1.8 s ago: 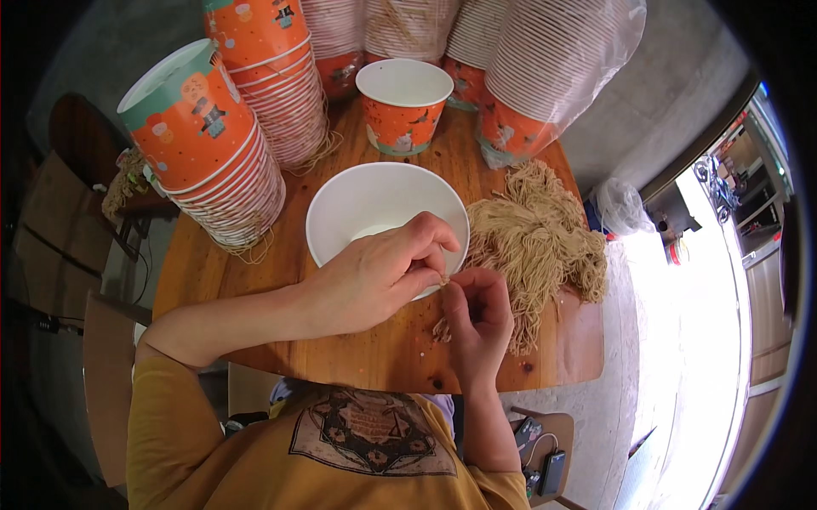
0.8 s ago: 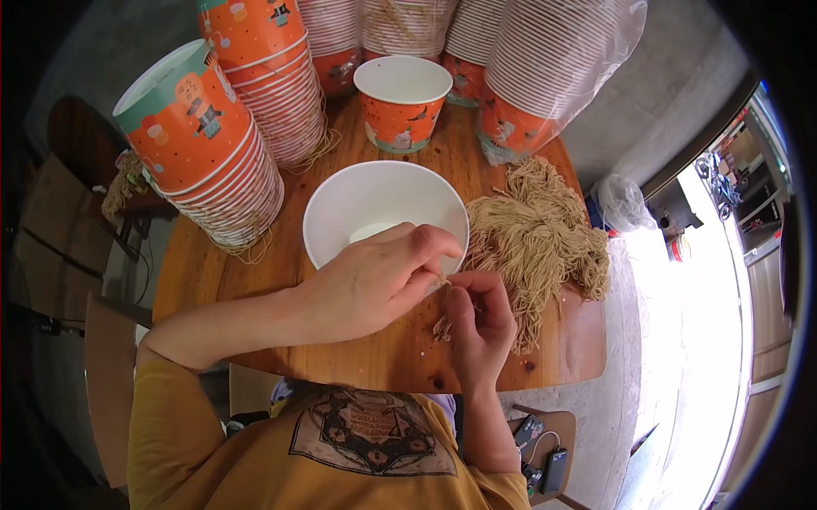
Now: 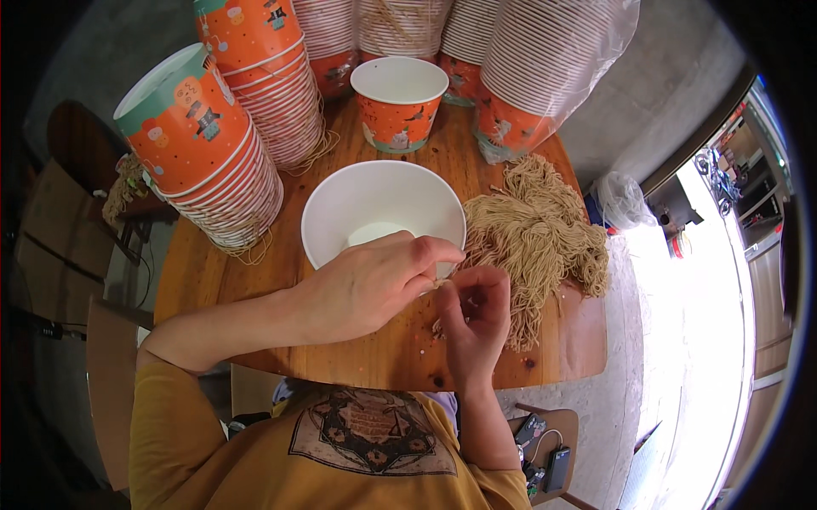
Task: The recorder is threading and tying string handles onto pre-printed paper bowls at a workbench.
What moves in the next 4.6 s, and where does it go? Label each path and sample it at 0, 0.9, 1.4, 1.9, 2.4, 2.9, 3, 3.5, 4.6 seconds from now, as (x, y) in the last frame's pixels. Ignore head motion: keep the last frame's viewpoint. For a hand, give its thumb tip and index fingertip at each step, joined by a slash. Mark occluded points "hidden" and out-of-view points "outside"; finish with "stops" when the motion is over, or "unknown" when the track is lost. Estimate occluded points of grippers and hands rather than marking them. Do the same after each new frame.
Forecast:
orange printed paper bowl with white interior: (383, 226) (384, 224) (384, 223) (383, 224) (397, 223) (394, 222) (392, 220) (391, 223) (405, 231)
tan string handle: (440, 283) (441, 283) (439, 282) (434, 279) (451, 283) (457, 287) (447, 289) (444, 290) (388, 254)
left hand: (427, 284)/(450, 259) (423, 283)/(425, 271) (420, 284)/(421, 273) (433, 283)/(437, 257) (432, 285)/(428, 275) (429, 288)/(425, 278) (431, 286)/(427, 276) (430, 289)/(426, 278) (363, 270)/(365, 261)
right hand: (441, 285)/(459, 283) (437, 290)/(460, 282) (442, 289)/(451, 285) (444, 284)/(448, 279) (466, 278)/(465, 274) (485, 282)/(489, 270) (451, 300)/(462, 282) (443, 303)/(452, 298) (404, 227)/(419, 225)

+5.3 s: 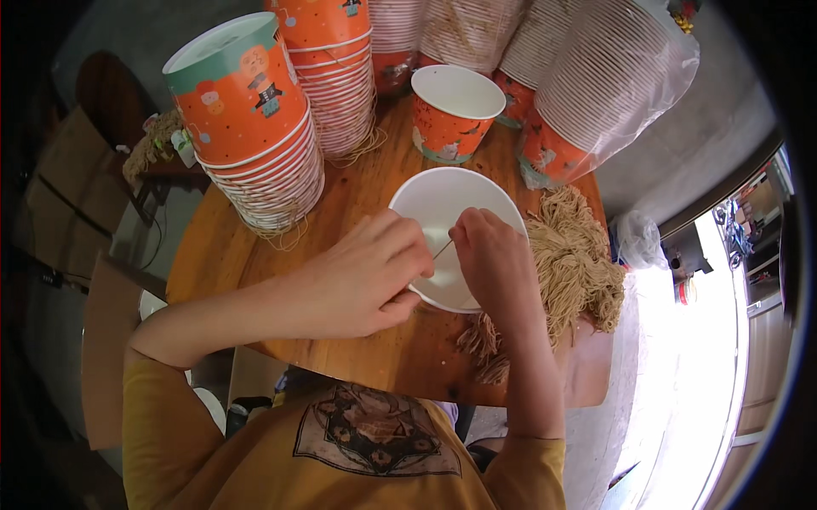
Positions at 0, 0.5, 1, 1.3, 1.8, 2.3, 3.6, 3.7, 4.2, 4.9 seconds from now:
orange printed paper bowl with white interior: (447, 237) (455, 238) (400, 241) (426, 233) (431, 235) (431, 235) (427, 218) stops
tan string handle: (442, 250) (447, 231) (487, 216) (491, 241) (497, 238) (495, 242) (484, 208) (490, 207) (473, 198) (477, 203)
left hand: (408, 292)/(415, 275) (381, 286)/(403, 278) (394, 186)/(398, 189) (411, 184)/(415, 187) (472, 346)/(476, 341) (449, 347)/(433, 368) (428, 279)/(430, 269) (427, 278)/(430, 267) (427, 275)/(436, 258) (428, 284)/(450, 259)
right hand: (458, 229)/(471, 234) (473, 214)/(479, 217) (597, 252)/(585, 251) (574, 251)/(562, 251) (581, 266)/(569, 258) (461, 354)/(464, 325) (444, 311)/(446, 295) (444, 309)/(445, 297) (452, 290)/(448, 298) (450, 283)/(444, 294)

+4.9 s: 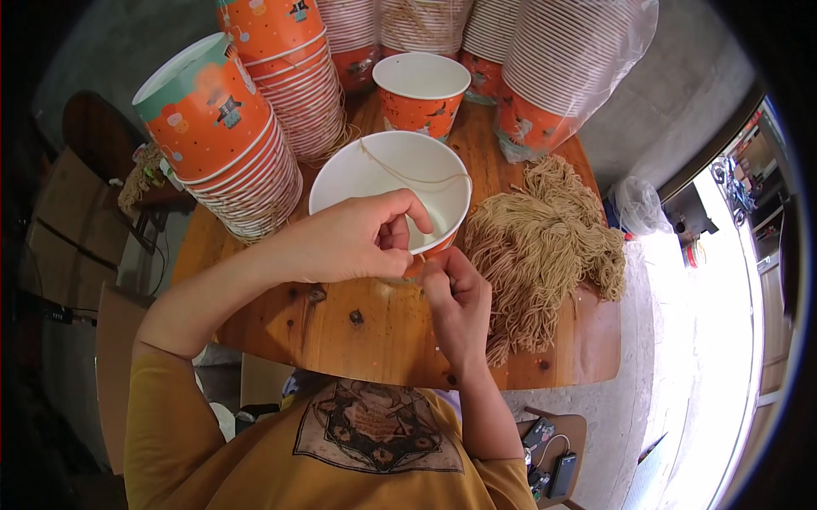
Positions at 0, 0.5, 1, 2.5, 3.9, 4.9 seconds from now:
orange printed paper bowl with white interior: (391, 199) (387, 206) (379, 208) (386, 216) (383, 222) (381, 216)
tan string handle: (447, 180) (443, 188) (445, 189) (445, 218) (453, 250) (452, 257)
left hand: (403, 266)/(424, 239) (421, 261)/(423, 258) (435, 244)/(440, 231) (463, 257)/(457, 269) (441, 267)/(455, 240) (434, 262)/(437, 250)
right hand: (429, 264)/(426, 277) (432, 270)/(426, 276) (447, 252)/(450, 249) (471, 268)/(481, 258) (452, 266)/(465, 258) (451, 265)/(463, 262)

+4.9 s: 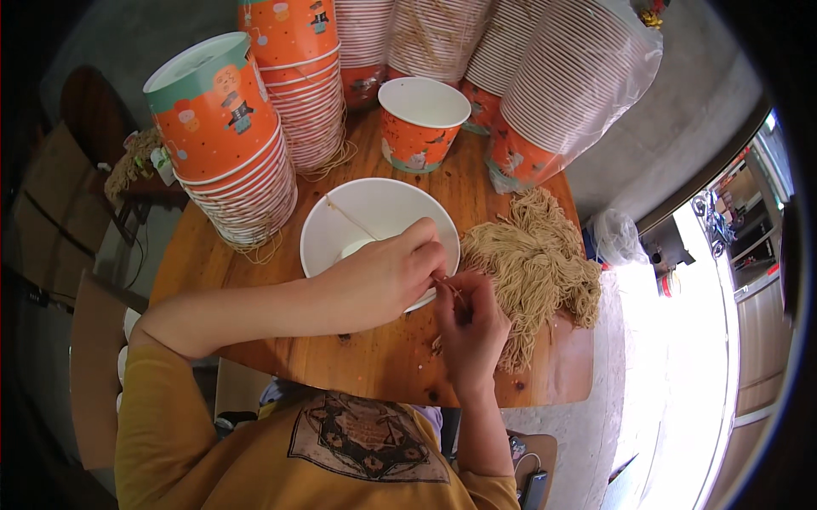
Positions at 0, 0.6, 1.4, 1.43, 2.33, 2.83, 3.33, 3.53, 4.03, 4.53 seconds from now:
tan string handle: (443, 282) (442, 281) (452, 272) (453, 272) (449, 269) (444, 276) (441, 265) (439, 264) (444, 272) (439, 264)
left hand: (425, 286)/(430, 274) (427, 280)/(430, 268) (440, 284)/(452, 243) (440, 284)/(451, 242) (438, 284)/(448, 250) (431, 296)/(439, 268) (411, 288)/(411, 282) (414, 292)/(413, 287) (418, 291)/(415, 284) (413, 287)/(408, 280)
right hand: (440, 289)/(453, 287) (437, 293)/(451, 288) (456, 293)/(465, 284) (456, 293)/(463, 283) (458, 290)/(451, 285) (450, 289)/(449, 285) (441, 297)/(445, 288) (432, 305)/(443, 285) (449, 299)/(455, 298) (445, 310)/(459, 297)

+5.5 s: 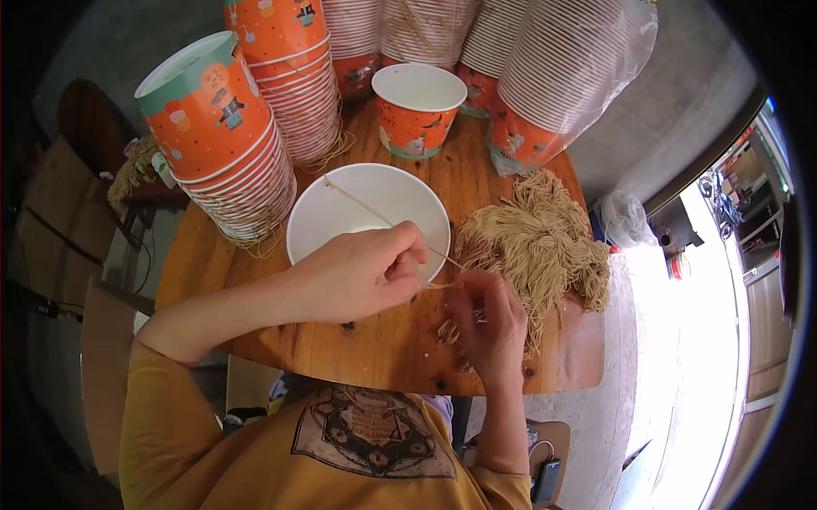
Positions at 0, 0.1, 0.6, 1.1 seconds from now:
orange printed paper bowl with white interior: (368, 228) (375, 234) (412, 244) (412, 235)
tan string handle: (442, 255) (449, 258) (439, 233) (421, 236)
left hand: (410, 283)/(405, 266) (409, 299)/(406, 271) (376, 302)/(382, 294) (397, 293)/(391, 285)
right hand: (464, 295)/(469, 283) (472, 295)/(477, 285) (428, 271)/(433, 263) (441, 253)/(444, 248)

